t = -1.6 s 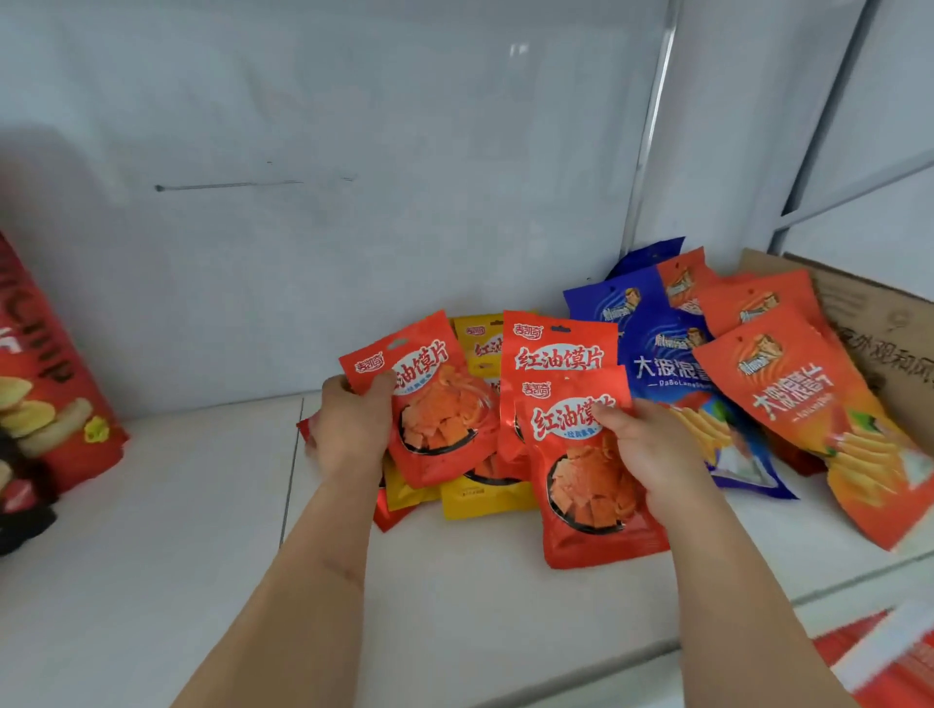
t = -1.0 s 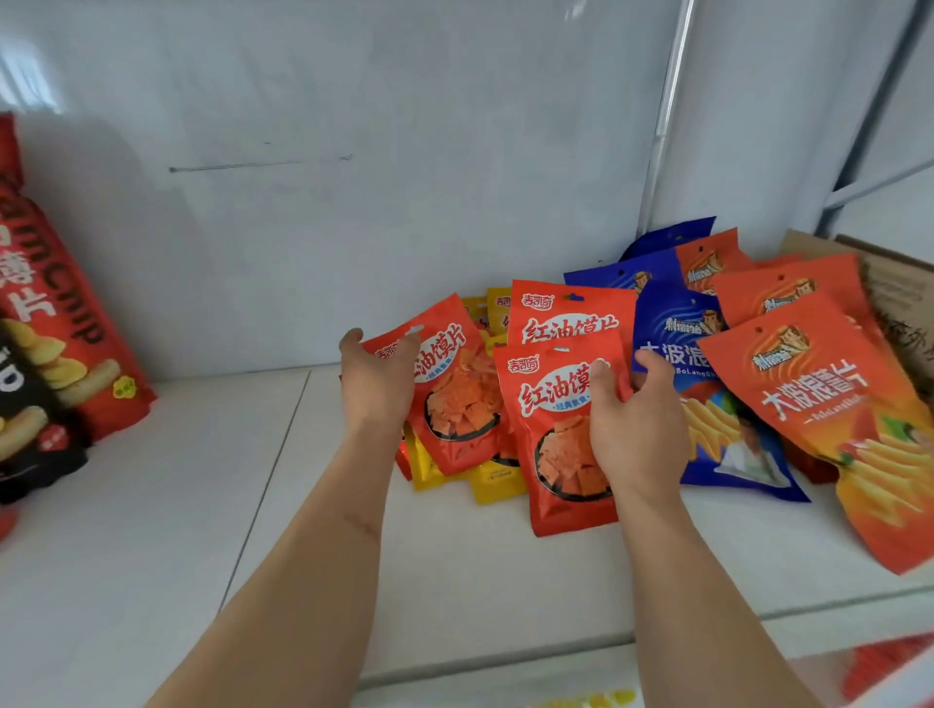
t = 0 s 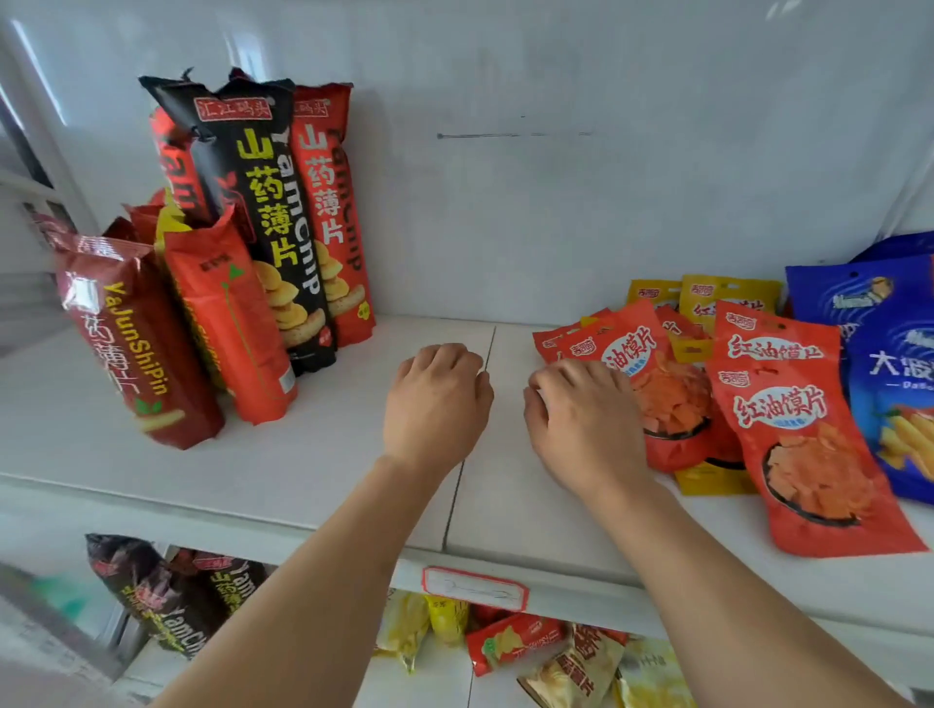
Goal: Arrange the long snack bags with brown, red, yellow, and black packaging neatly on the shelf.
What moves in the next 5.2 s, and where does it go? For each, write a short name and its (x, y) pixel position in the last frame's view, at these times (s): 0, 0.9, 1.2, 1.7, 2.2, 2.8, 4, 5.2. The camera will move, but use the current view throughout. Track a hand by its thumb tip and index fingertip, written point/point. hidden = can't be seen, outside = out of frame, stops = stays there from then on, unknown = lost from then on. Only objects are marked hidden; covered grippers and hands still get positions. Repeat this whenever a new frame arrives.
brown yam chip bag: (139, 343) (139, 343) (139, 343) (129, 334) (138, 337) outside outside outside
brown yam chip bag: hidden (53, 301) (53, 301) (108, 304) (98, 305) outside outside outside
short red yam chip bag: (143, 222) (143, 222) (143, 222) (143, 222) (143, 222) (143, 222) (143, 222) (165, 289)
left hand: (476, 377)/(469, 379) (157, 375)/(170, 375) (46, 354)/(43, 336) (73, 316)/(101, 300) (71, 288)/(96, 267) outside outside/(4, 335) (157, 289)/(165, 300)
right hand: (537, 389)/(541, 390) (258, 379)/(271, 363) (134, 387)/(181, 362) (50, 366)/(176, 344) (88, 391)/(175, 364) outside/(32, 355) (43, 357)/(84, 340) (196, 367)/(265, 356)

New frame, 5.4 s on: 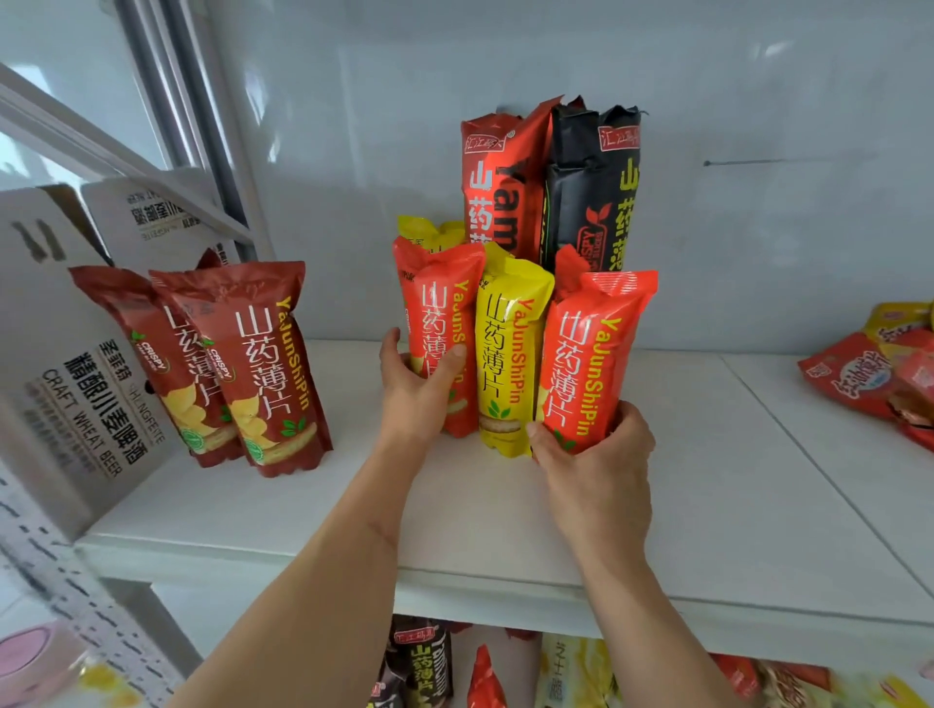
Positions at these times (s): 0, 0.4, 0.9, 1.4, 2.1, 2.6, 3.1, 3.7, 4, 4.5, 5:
short red yam chip bag: (587, 358) (573, 373) (366, 405) (271, 383) (254, 381) stops
short red yam chip bag: (442, 336) (382, 360) (202, 401) (140, 388) (148, 392) stops
yellow yam chip bag: (509, 350) (509, 350) (509, 350) (509, 350) (509, 350) (509, 350) (483, 364) (496, 364) (504, 362) (513, 356) (517, 355)
yellow yam chip bag: (426, 234) (426, 234) (426, 234) (426, 234) (426, 234) (426, 234) (426, 234) (426, 234) (426, 234) (439, 290) (433, 299)
left hand: (456, 346)/(404, 332) (416, 378)/(353, 355) (206, 425)/(186, 402) (149, 408)/(123, 389) (190, 454)/(161, 420) (395, 413)/(393, 391) (407, 353)/(400, 341) (405, 307)/(404, 299) (404, 303)/(400, 299) (447, 293)/(407, 297) (460, 310)/(423, 310)
right hand: (529, 420)/(604, 403) (505, 449)/(590, 420) (333, 493)/(394, 434) (263, 460)/(313, 409) (301, 456)/(346, 424) (444, 433)/(516, 396) (486, 434)/(533, 367) (478, 426)/(525, 361) (457, 434)/(529, 354) (472, 423)/(531, 363) (483, 419)/(541, 362)

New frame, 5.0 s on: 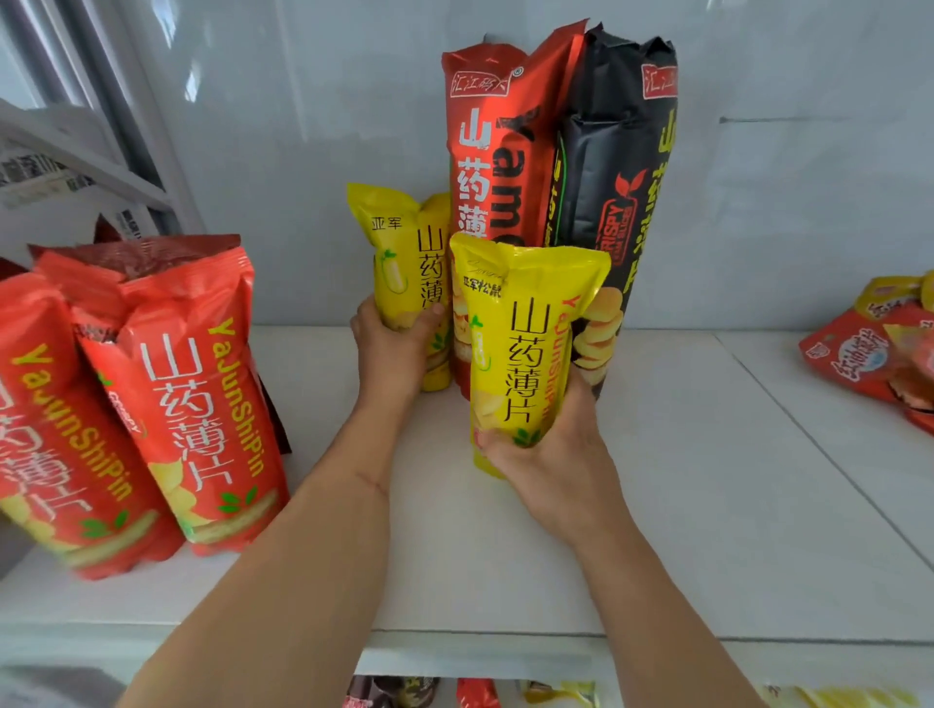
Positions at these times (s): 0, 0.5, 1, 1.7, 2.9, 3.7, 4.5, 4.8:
yellow yam chip bag: (520, 355) (504, 374) (484, 384) (348, 417) (329, 428) stops
yellow yam chip bag: (412, 285) (374, 356) (347, 360) (373, 346) stops
tall black YamChip bag: (613, 212) (613, 212) (613, 212) (613, 212) (613, 212) (632, 238) (636, 258) (696, 263)
tall red YamChip bag: (501, 182) (501, 182) (501, 182) (501, 182) (501, 182) (496, 224) (495, 233) (550, 239)
left hand: (445, 296)/(397, 294) (410, 374)/(354, 350) (382, 389)/(298, 371) (291, 521)/(274, 492) (540, 311)/(479, 288) (515, 288)/(444, 277) (510, 323)/(439, 303) (543, 341)/(507, 314)
right hand: (483, 434)/(547, 361) (481, 466)/(534, 382) (474, 485)/(513, 386) (327, 544)/(384, 429) (586, 347)/(633, 293) (572, 354)/(600, 311) (563, 390)/(619, 336) (612, 409)/(668, 352)

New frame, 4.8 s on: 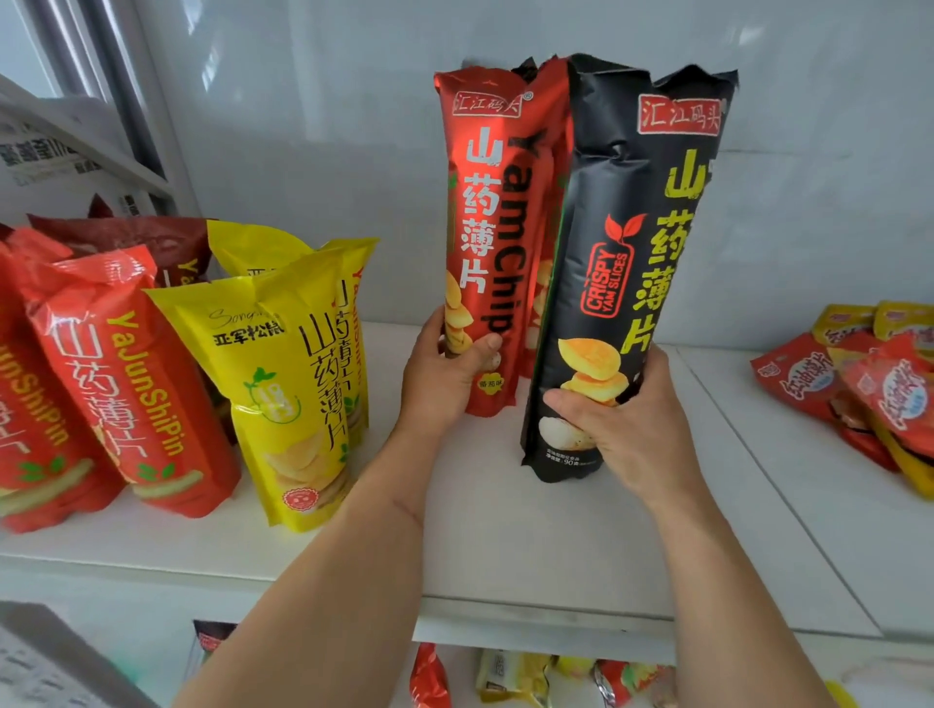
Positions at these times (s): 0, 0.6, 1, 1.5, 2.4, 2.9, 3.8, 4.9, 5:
tall black YamChip bag: (625, 270) (700, 300) (704, 303) (595, 297) (469, 250) (470, 237) stops
tall red YamChip bag: (496, 241) (586, 246) (597, 253) (538, 230) (538, 230) (538, 230) (598, 226) (614, 221) (610, 221)
left hand: (499, 338)/(470, 312) (564, 341)/(526, 312) (569, 347)/(528, 321) (456, 349)/(466, 349) (460, 332)/(423, 302) (461, 321)/(428, 300) (565, 355)/(512, 308) (603, 358)/(543, 308) (603, 354)/(543, 306)
right hand: (548, 400)/(600, 350) (607, 423)/(668, 363) (618, 425)/(673, 360) (513, 442)/(578, 370) (426, 421)/(473, 366) (446, 386)/(477, 353) (552, 293)/(608, 266) (595, 274)/(578, 250) (594, 273)/(577, 251)

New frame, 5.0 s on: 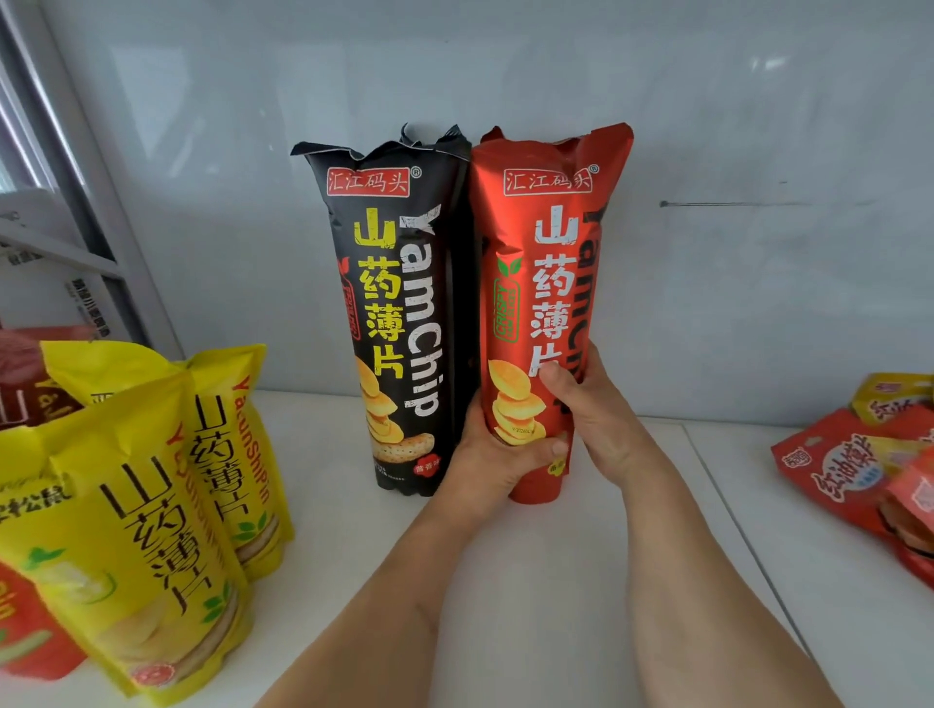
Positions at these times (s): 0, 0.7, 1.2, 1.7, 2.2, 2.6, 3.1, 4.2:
tall black YamChip bag: (394, 311) (394, 311) (394, 311) (394, 311) (394, 311) (394, 311) (392, 321) (454, 311)
tall red YamChip bag: (540, 314) (595, 333) (654, 330) (661, 325) (657, 324) (663, 337) (662, 329) (662, 329)
left hand: (571, 452)/(511, 383) (582, 485)/(556, 416) (647, 464)/(610, 399) (648, 471)/(619, 410) (650, 465)/(603, 411) (549, 466)/(527, 425) (363, 395)/(373, 394) (420, 338)/(444, 347)
right hand: (535, 369)/(540, 325) (597, 397)/(589, 347) (662, 377)/(651, 343) (628, 394)/(678, 354) (632, 387)/(674, 345) (610, 406)/(698, 357) (445, 434)/(484, 400) (423, 449)/(487, 383)

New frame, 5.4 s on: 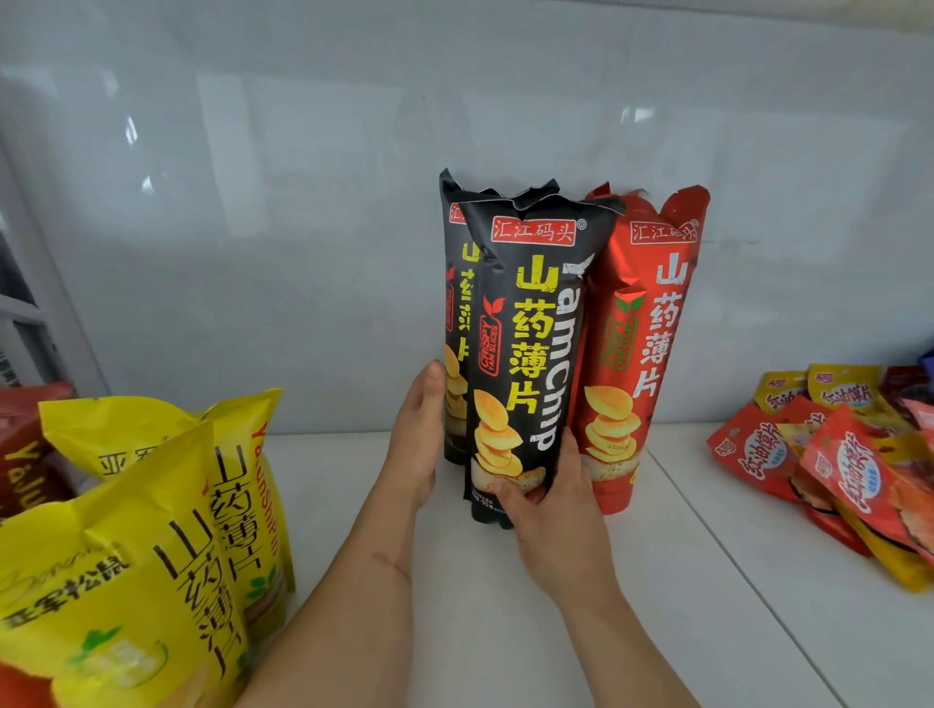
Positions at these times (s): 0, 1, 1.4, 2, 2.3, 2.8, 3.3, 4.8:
yellow yam chip bag: (117, 584) (117, 584) (117, 584) (117, 584) (117, 584) (117, 584) (117, 584) (261, 574)
yellow yam chip bag: (241, 504) (241, 504) (241, 504) (241, 504) (241, 504) (241, 504) (241, 504) (182, 471)
left hand: (439, 363)/(462, 363) (469, 377)/(462, 374) (488, 379)/(462, 367) (455, 400)/(460, 408) (474, 474)/(459, 459) (427, 634)/(406, 625) outside (64, 535)/(175, 463)
right hand: (495, 481)/(557, 419) (494, 481)/(547, 417) (494, 472)/(544, 414) (497, 470)/(531, 446) (520, 502)/(529, 485) (490, 600)/(476, 576) (314, 706)/(324, 631) outside/(293, 582)

